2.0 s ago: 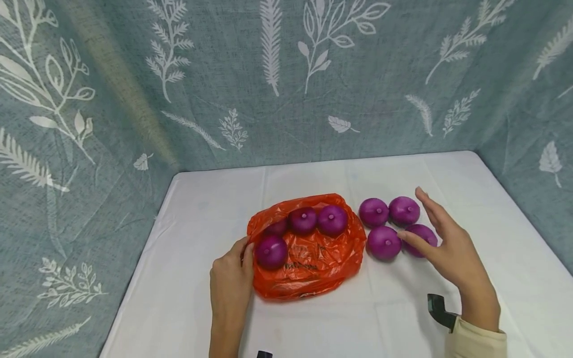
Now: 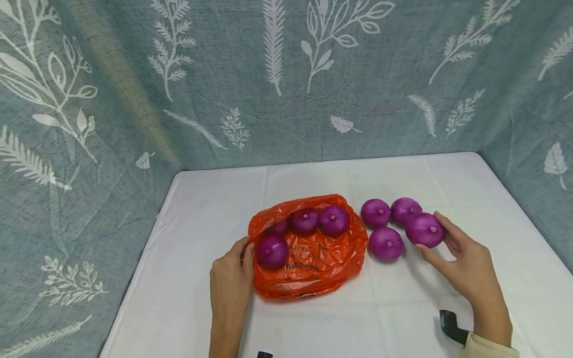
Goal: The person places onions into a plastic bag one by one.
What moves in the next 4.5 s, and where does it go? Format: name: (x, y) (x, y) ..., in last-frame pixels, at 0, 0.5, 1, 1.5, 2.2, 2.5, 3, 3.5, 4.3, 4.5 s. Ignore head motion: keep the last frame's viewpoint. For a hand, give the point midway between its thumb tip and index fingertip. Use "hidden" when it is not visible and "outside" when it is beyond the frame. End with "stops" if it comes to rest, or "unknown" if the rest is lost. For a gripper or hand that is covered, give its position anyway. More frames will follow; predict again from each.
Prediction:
purple onion: (424, 230) (404, 217) (361, 213) (322, 224) (308, 239) (303, 243) stops
right hand: (409, 228) (389, 218) (348, 216) (311, 224) (295, 238) (292, 240) (292, 244) (292, 244) (311, 222) (327, 212)

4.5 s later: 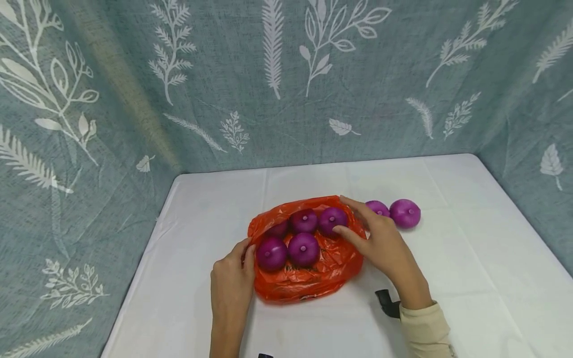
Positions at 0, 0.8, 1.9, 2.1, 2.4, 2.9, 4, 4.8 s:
purple onion: (405, 214) (405, 214) (405, 214) (405, 214) (405, 214) (406, 213) (400, 201) (366, 214)
right hand: (326, 214) (391, 192) (396, 209) (394, 210) (391, 211) (391, 213) (384, 203) (353, 216)

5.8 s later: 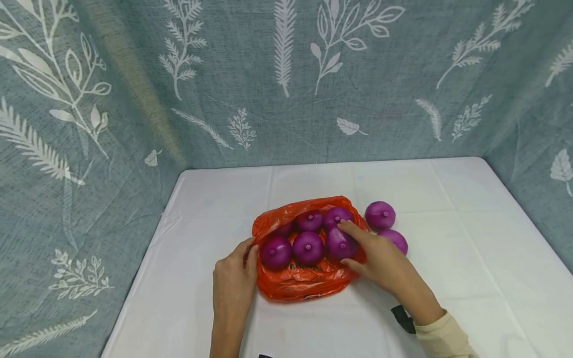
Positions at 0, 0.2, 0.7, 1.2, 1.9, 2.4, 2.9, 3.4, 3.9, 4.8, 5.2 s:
right hand: (327, 242) (326, 243) (327, 245) (327, 243) (379, 201) (400, 206) (401, 221) (384, 240) (378, 246) (379, 244) (377, 240)

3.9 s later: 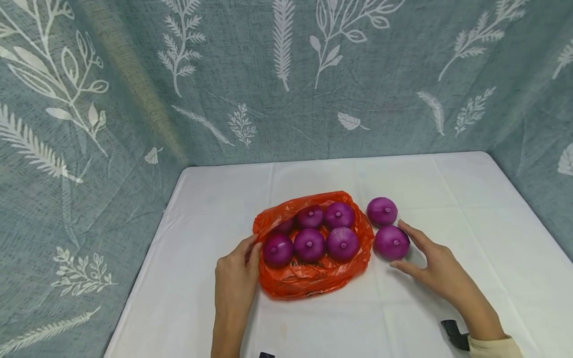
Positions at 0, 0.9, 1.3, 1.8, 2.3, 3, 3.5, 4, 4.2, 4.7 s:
purple onion: (391, 243) (393, 239) (393, 232) (376, 229) (351, 228) (310, 247) (294, 262) (291, 275) stops
right hand: (380, 241) (381, 239) (379, 235) (364, 230) (337, 228) (295, 249) (281, 262) (279, 272) (279, 274) (284, 262)

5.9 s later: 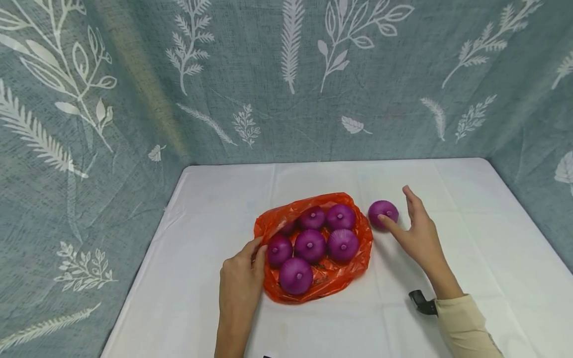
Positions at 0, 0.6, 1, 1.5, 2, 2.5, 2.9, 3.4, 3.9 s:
purple onion: (383, 215) (383, 215) (383, 215) (382, 208) (375, 204) (357, 222) (343, 244) (334, 259) (331, 266)
right hand: (379, 201) (374, 211) (372, 215) (369, 208) (363, 206) (347, 222) (332, 245) (322, 259) (317, 265)

